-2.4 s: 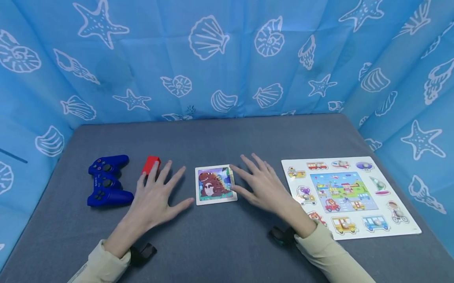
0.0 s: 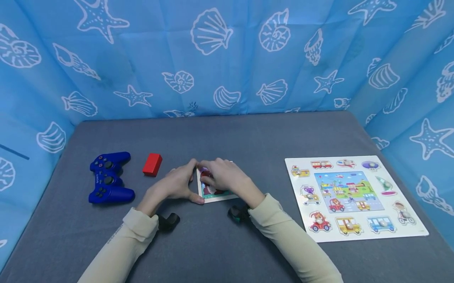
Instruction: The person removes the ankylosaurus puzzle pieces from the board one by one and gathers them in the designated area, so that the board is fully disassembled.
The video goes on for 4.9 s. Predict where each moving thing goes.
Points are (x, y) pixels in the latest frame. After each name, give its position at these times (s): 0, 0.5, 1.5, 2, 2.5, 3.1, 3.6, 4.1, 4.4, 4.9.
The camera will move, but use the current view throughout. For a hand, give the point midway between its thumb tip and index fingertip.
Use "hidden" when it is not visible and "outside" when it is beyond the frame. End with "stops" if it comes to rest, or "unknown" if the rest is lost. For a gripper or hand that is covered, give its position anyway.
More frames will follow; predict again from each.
purple and red corner puzzle piece: (205, 171) (204, 170) (206, 170) (207, 169) (205, 171) (205, 171) (206, 170) (212, 169) (225, 166) (247, 167)
right hand: (203, 173) (204, 174) (203, 172) (205, 173) (206, 174) (208, 171) (210, 170) (216, 168) (230, 164) (252, 165)

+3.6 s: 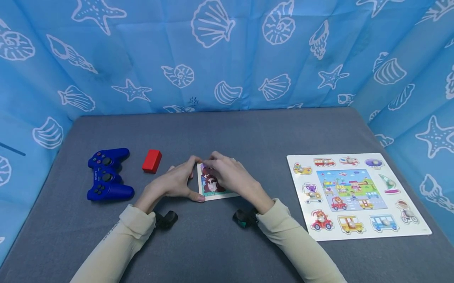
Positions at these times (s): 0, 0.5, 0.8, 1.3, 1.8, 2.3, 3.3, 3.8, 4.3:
purple and red corner puzzle piece: (206, 167) (212, 167) (226, 163) (248, 164) (254, 169) (254, 169) hidden hidden hidden
right hand: (210, 168) (217, 165) (231, 162) (253, 163) (259, 168) (260, 168) (243, 159) (231, 158) (222, 160)

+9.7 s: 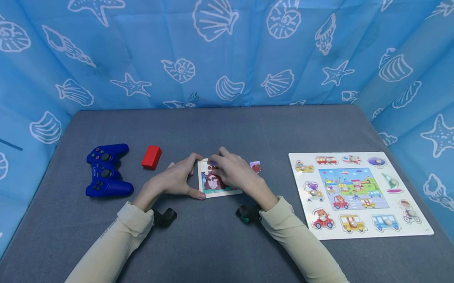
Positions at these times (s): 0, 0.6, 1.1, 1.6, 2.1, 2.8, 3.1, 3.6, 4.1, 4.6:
purple and red edge puzzle piece: (212, 166) (212, 166) (213, 166) (215, 165) (254, 158) (268, 166) stops
right hand: (214, 167) (215, 167) (214, 167) (217, 166) (254, 158) (268, 167) (265, 167) (260, 165) (232, 161) (225, 160)

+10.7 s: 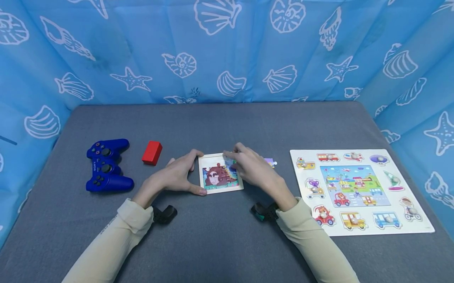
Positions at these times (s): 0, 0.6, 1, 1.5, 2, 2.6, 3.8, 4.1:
blue and green corner puzzle piece: (230, 162) (230, 162) (234, 160) (255, 157) (279, 159) (280, 162) (274, 162) (275, 163)
right hand: (232, 159) (233, 159) (237, 159) (259, 154) (282, 156) (281, 161) (273, 164) (274, 166)

